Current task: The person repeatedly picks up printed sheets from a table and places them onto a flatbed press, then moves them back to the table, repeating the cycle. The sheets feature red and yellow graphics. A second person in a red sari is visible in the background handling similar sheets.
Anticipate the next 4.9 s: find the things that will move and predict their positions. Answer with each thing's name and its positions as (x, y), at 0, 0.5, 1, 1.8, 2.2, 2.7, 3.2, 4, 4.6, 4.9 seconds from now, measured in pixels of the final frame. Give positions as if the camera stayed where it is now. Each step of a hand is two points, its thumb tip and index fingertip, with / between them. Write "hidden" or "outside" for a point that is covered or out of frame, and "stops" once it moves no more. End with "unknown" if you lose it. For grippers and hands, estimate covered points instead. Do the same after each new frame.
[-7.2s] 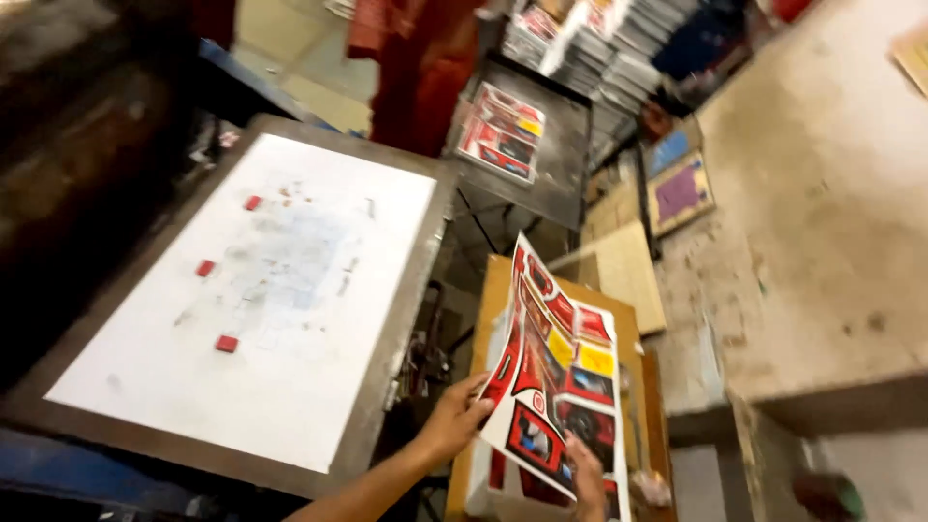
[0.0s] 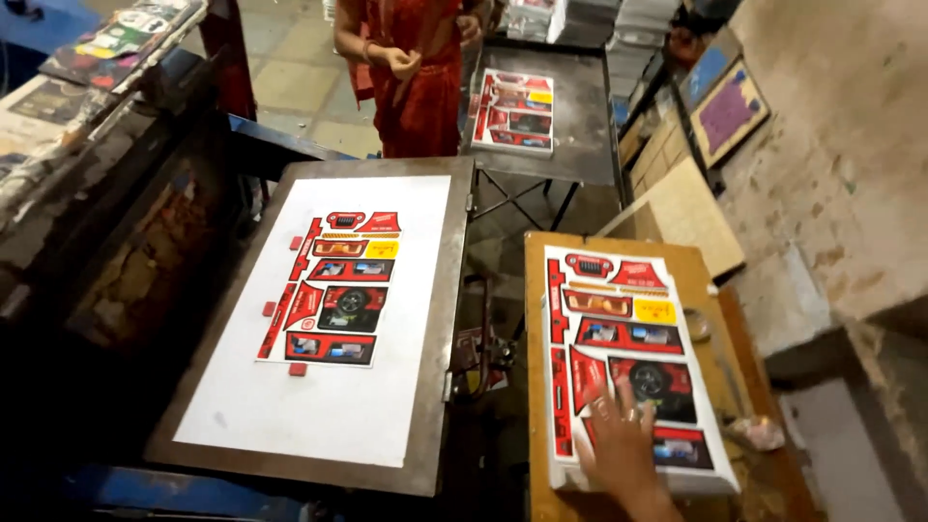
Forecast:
red and yellow printed sheet: (624, 355) (624, 355) (645, 360) (617, 335) (455, 286) (304, 274) (511, 101) stops
red and yellow printed sheet: hidden hidden hidden hidden (623, 334) (623, 334) (623, 334) (617, 350) (514, 300) (385, 250)
right hand: (580, 435)/(594, 387) (548, 418)/(566, 372) (592, 411)/(596, 412) (668, 409)/(687, 391) (517, 363)/(524, 332) (350, 319)/(360, 298) (505, 350)/(509, 325) (587, 397)/(602, 369) (585, 367)/(572, 358) (424, 322)/(428, 303)

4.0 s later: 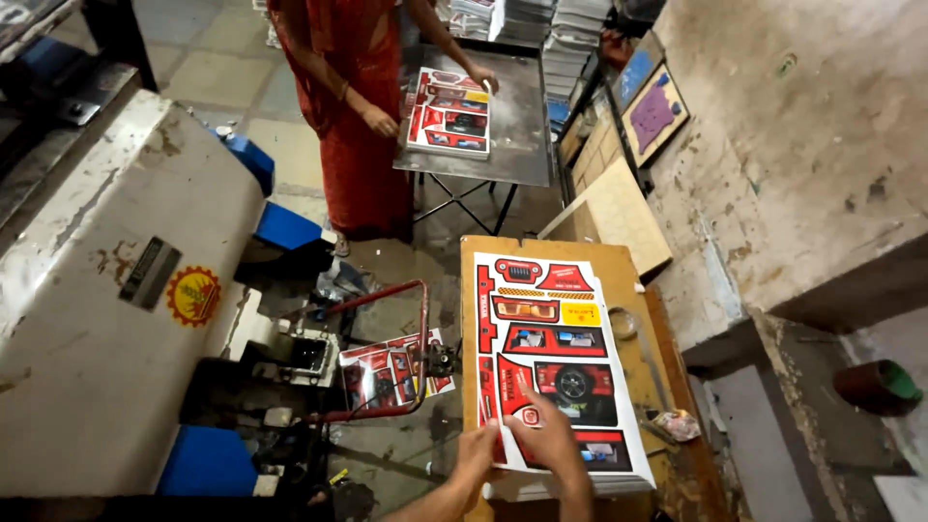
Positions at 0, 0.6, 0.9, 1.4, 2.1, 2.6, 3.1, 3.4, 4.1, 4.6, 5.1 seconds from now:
red and yellow printed sheet: (551, 360) (446, 314) (309, 266) (252, 285) hidden hidden (447, 102) stops
red and yellow printed sheet: hidden (556, 345) (556, 345) (556, 345) (556, 345) (542, 354) (420, 318) (304, 280) (445, 96) stops
left hand: (496, 427)/(507, 438) (378, 377)/(385, 364) (213, 351)/(220, 364) (141, 356)/(129, 371) (430, 458)/(433, 456) (502, 415)/(510, 416) (347, 367)/(357, 351) (212, 348)/(217, 362) (102, 368)/(108, 368) (436, 470)/(438, 463) (511, 408)/(519, 416)
right hand: (510, 418)/(527, 386) (513, 384)/(502, 373) (339, 348)/(347, 326) (253, 346)/(257, 329) (495, 415)/(510, 384) (549, 418)/(571, 392) (494, 385)/(484, 373) (327, 340)/(333, 315) (364, 352)/(362, 334) (486, 414)/(501, 375) (550, 408)/(573, 381)

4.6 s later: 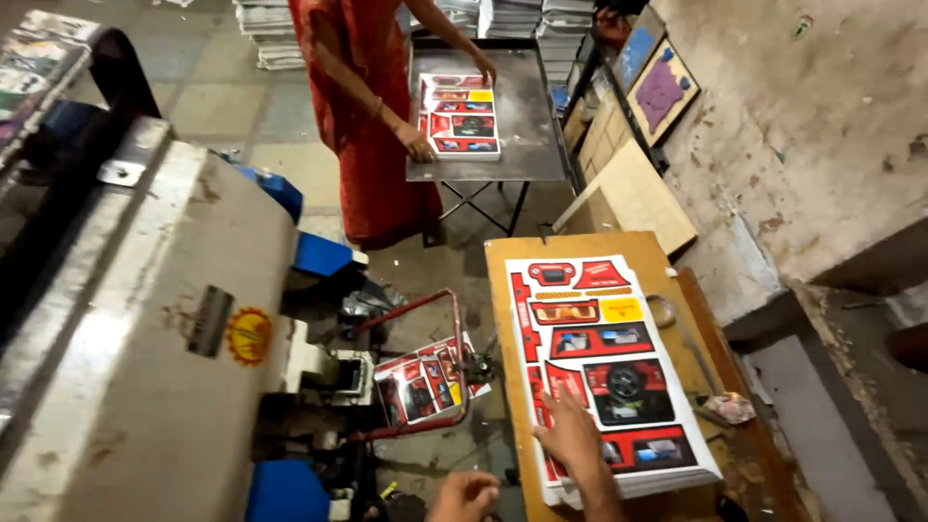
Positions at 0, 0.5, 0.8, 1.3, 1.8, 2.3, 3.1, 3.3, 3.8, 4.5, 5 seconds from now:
red and yellow printed sheet: (606, 362) (597, 356) (535, 325) (315, 293) (252, 312) hidden hidden hidden (327, 196) hidden hidden
red and yellow printed sheet: hidden hidden (594, 341) (594, 341) (594, 341) (594, 341) (559, 328) (500, 310) (291, 302) (168, 288) (168, 288)
left hand: (492, 490)/(492, 483) (563, 422)/(572, 429) (490, 382)/(488, 351) (232, 368)/(238, 376) (173, 396)/(166, 403) (411, 447)/(415, 439) (514, 384)/(516, 360) (440, 378)/(443, 350) (224, 371)/(229, 377) (144, 429)/(153, 430) (462, 433)/(465, 430)
right hand: (538, 431)/(548, 389) (605, 419)/(624, 389) (594, 407)/(590, 395) (351, 347)/(356, 324) (336, 365)/(336, 350) (522, 413)/(541, 374) (613, 416)/(623, 402) (561, 393)/(552, 381) (342, 355)/(346, 325) (472, 371)/(479, 345) (503, 386)/(519, 345)

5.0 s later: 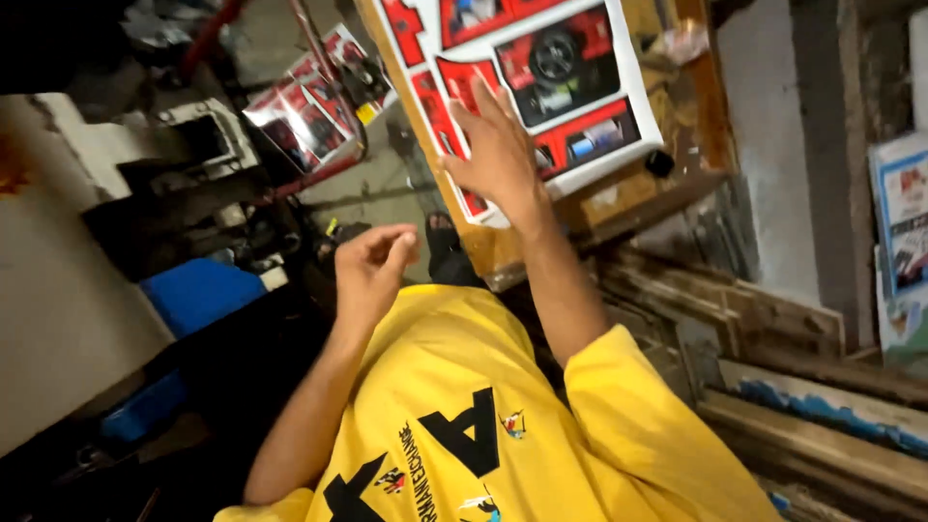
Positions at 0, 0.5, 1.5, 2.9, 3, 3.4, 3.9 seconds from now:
red and yellow printed sheet: (515, 51) (500, 65) (50, 94) hidden hidden hidden outside
red and yellow printed sheet: hidden hidden (427, 60) (475, 74) (461, 70) (172, 52) outside
left hand: (407, 239)/(409, 232) (434, 168)/(461, 176) (45, 232)/(53, 241) (413, 179)/(426, 175) (388, 171)/(395, 154) (161, 226)/(174, 208) (6, 256)/(21, 256)
right hand: (444, 164)/(454, 99) (442, 147)/(447, 97) (160, 158)/(135, 114) (478, 153)/(500, 104) (513, 147)/(542, 104) (386, 147)/(368, 105) (163, 203)/(140, 167)

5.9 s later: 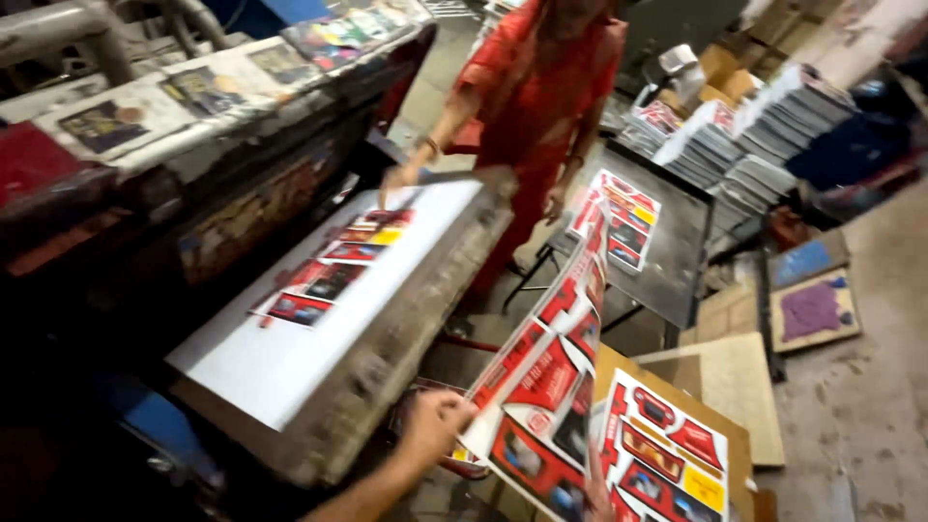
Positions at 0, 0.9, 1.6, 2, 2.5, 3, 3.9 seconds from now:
red and yellow printed sheet: (554, 370) (339, 264) stops
red and yellow printed sheet: (664, 464) (664, 464) outside (689, 509) (478, 318) (398, 301) hidden
left hand: (471, 407)/(470, 408) (312, 325)/(312, 323) outside (630, 510)/(626, 485) (401, 361)/(399, 373) (318, 320)/(310, 326) outside
right hand: (563, 472)/(571, 447) (529, 439)/(541, 421) outside outside (527, 409)/(533, 380) (430, 363)/(437, 341) outside/(620, 519)

